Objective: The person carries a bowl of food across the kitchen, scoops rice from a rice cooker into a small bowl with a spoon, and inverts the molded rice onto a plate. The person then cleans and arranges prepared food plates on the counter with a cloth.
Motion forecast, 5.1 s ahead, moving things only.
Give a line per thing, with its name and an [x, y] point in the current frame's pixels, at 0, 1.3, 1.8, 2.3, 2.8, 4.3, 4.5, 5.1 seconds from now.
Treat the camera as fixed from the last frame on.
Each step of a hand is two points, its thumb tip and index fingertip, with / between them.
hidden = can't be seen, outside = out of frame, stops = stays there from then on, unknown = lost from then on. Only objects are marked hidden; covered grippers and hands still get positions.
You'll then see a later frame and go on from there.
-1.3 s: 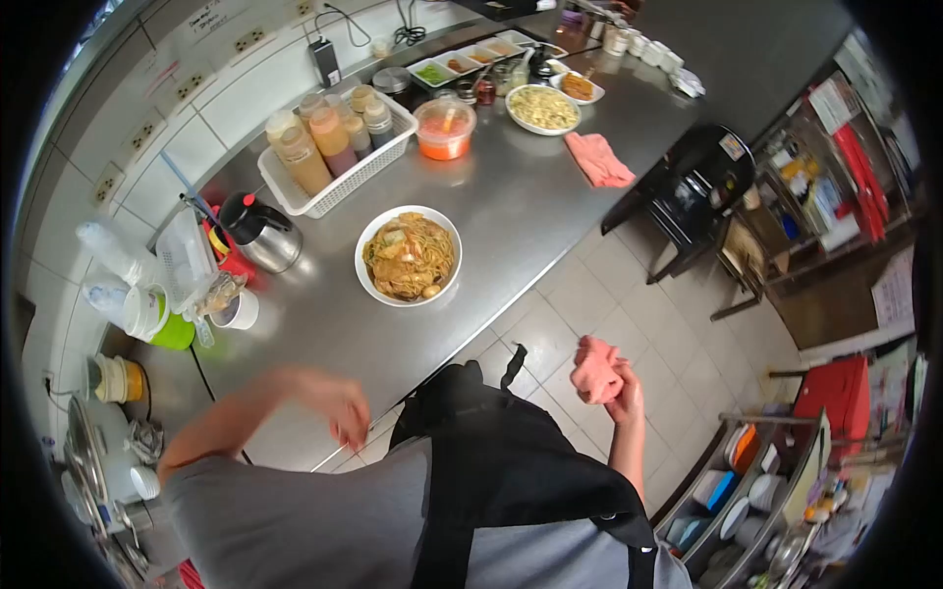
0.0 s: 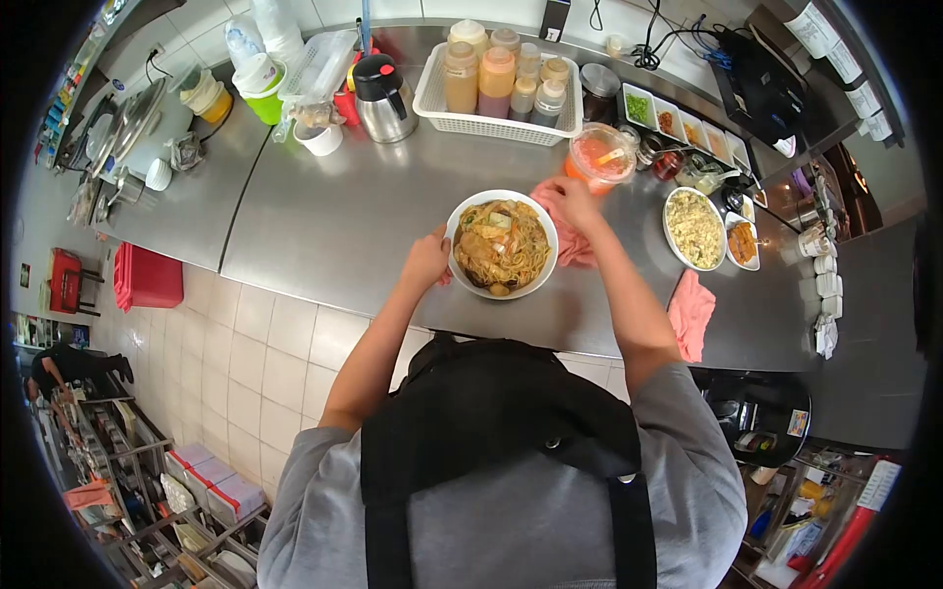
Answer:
white bowl of noodles: [501, 244] [518, 254] [514, 248] [524, 233] [541, 219] stops
crumpled pink cloth: [567, 228] [596, 273] [585, 285] [578, 296] [553, 311] [564, 303] [568, 303] [556, 304]
left hand: [448, 240]/[450, 237] [471, 228]/[466, 231] [464, 236]/[459, 246] [497, 256]/[498, 265] [538, 305]/[539, 286] [521, 311]/[521, 299] [533, 307]/[533, 293] [549, 324]/[553, 307]
right hand: [547, 193]/[545, 192] [575, 259]/[585, 260] [568, 251]/[576, 250] [548, 278]/[558, 283] [561, 305]/[557, 301] [655, 112]/[656, 112] [659, 112]/[661, 114] [658, 143]/[647, 138]

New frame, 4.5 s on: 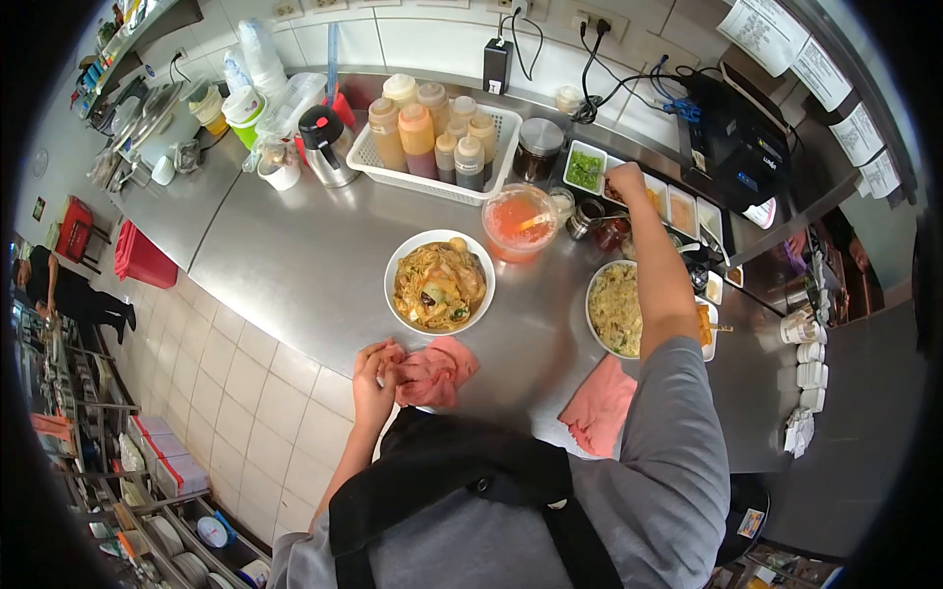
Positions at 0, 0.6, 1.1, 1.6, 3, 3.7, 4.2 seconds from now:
small metal garnish spoon: hidden [537, 202] [568, 183] [591, 169] hidden hidden hidden
left hand: [392, 368]/[394, 355] [420, 387]/[424, 372] stops
right hand: [609, 174]/[614, 176] [568, 210]/[558, 204] [519, 243]/[512, 230] [609, 167]/[611, 169] [637, 183]/[641, 186] [649, 191]/[653, 200] [606, 201]/[601, 199]

